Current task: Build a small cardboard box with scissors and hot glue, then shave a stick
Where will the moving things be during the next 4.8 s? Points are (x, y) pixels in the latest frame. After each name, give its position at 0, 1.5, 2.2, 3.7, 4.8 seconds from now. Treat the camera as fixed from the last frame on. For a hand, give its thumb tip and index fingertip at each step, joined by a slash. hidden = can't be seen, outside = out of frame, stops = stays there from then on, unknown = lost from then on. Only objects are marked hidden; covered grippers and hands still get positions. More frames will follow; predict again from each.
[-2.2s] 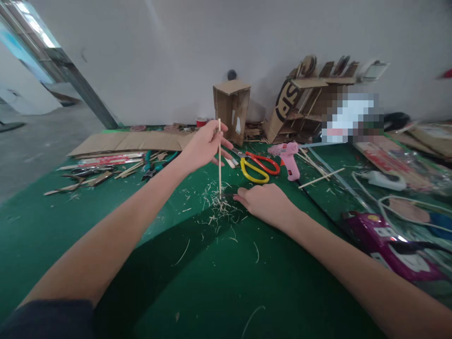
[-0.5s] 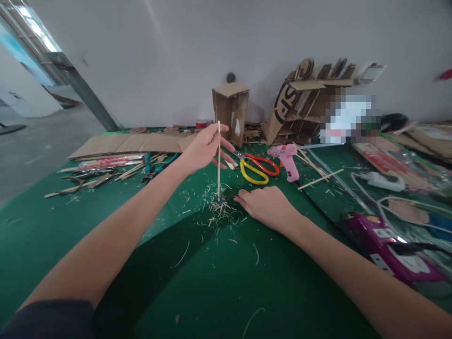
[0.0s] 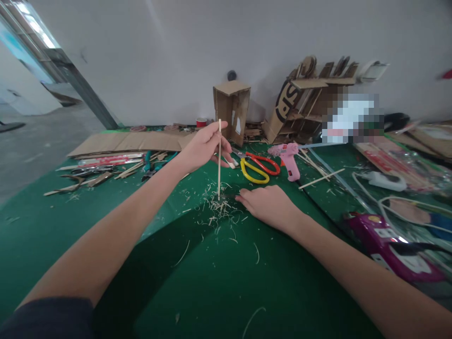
thin wooden stick: (220, 159) (219, 160) (222, 161) (229, 162) (227, 162)
small dark knife blade: (230, 197) (229, 199) (237, 184) (237, 169) (234, 186)
left hand: (223, 134)/(229, 123) (225, 132)/(230, 133) (230, 139)/(232, 122) (233, 128)/(236, 120) (231, 127)/(232, 121)
right hand: (239, 197)/(246, 198) (237, 201)/(245, 202) (246, 186)/(246, 184) (245, 170)/(254, 174) (242, 184)/(250, 186)

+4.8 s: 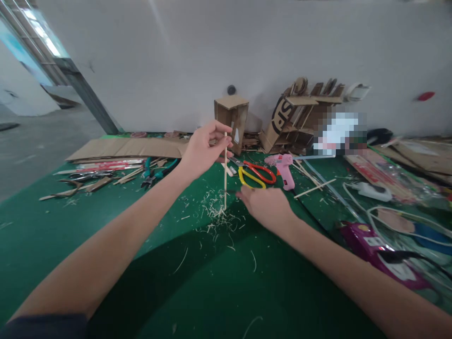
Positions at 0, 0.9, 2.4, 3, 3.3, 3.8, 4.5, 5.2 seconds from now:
small dark knife blade: (232, 194) (235, 178) (233, 180) (232, 173) (232, 183) (233, 169) (233, 172) (232, 192)
right hand: (240, 192)/(248, 194) (242, 185)/(250, 187) (239, 185)/(249, 187) (239, 179)/(248, 182) (238, 186)/(246, 189) (243, 175)/(252, 177) (243, 178)/(252, 180) (242, 191)/(250, 193)

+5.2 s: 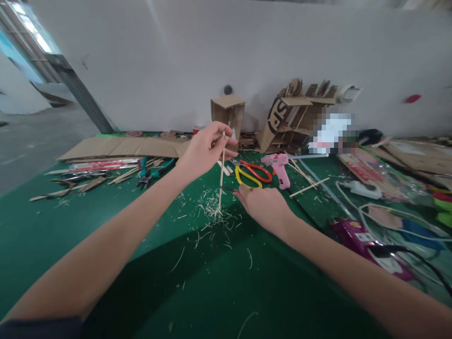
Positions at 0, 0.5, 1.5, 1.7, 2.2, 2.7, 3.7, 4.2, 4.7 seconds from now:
small dark knife blade: (229, 191) (231, 179) (228, 186) (228, 188) (228, 189) (229, 175) (229, 177) (228, 179) (228, 185)
left hand: (228, 138)/(233, 137) (227, 138)/(233, 136) (227, 137)/(224, 135) stops
right hand: (238, 191)/(246, 192) (239, 185)/(248, 186) (236, 188)/(244, 188) (236, 189)/(244, 190) (236, 189)/(245, 189) (236, 181)/(246, 183) (235, 183)/(244, 184) (236, 181)/(246, 183) (235, 185)/(244, 186)

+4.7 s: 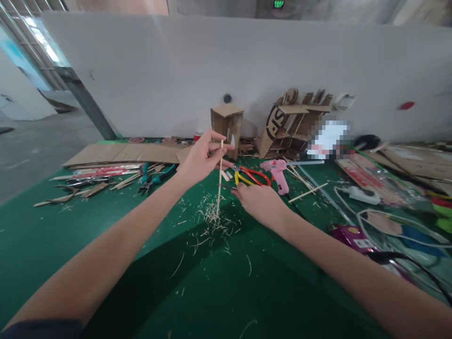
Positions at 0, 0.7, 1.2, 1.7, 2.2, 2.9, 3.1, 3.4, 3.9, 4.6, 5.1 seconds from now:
small dark knife blade: (228, 190) (229, 190) (222, 209) (224, 204) (224, 205) (226, 201) (228, 194) (227, 199) (228, 188) (229, 192) (229, 192)
right hand: (235, 191)/(243, 192) (234, 194)/(242, 194) (229, 213)/(238, 213) (231, 208)/(240, 208) (231, 207)/(239, 207) (233, 203)/(242, 203) (235, 198)/(243, 199) (234, 205)/(242, 205) (233, 194)/(241, 196) (236, 199)/(244, 199) (235, 199)/(243, 200)

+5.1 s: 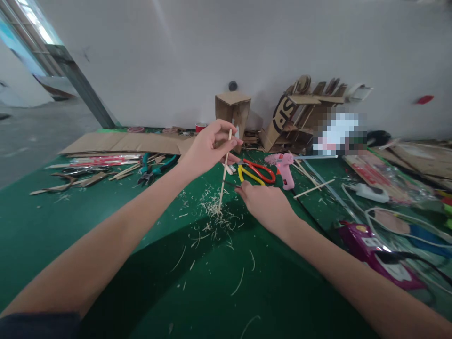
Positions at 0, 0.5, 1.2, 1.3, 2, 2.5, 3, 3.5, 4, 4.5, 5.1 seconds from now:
small dark knife blade: (232, 186) (228, 205) (231, 189) (227, 208) (236, 192) (237, 188) (237, 178) (238, 178) (238, 175) (238, 183) (238, 177)
right hand: (238, 194)/(246, 194) (236, 203)/(244, 204) (239, 193)/(247, 196) (236, 205)/(244, 206) (242, 194)/(242, 192) (246, 196)/(238, 188) (251, 191)/(237, 179) (249, 185)/(244, 177) (249, 184)/(243, 174) (250, 192)/(243, 185) (249, 189)/(242, 180)

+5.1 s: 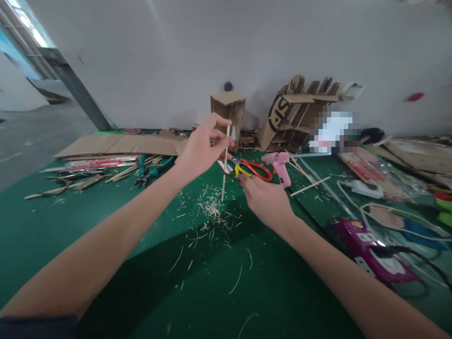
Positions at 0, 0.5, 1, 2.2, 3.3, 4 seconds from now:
small dark knife blade: (234, 176) (235, 177) (230, 195) (232, 193) (230, 200) (231, 201)
right hand: (246, 187)/(239, 179) (249, 187)/(239, 179) (248, 195)/(239, 190) (249, 196)/(241, 191) (251, 205)/(239, 196) (251, 206)/(242, 201)

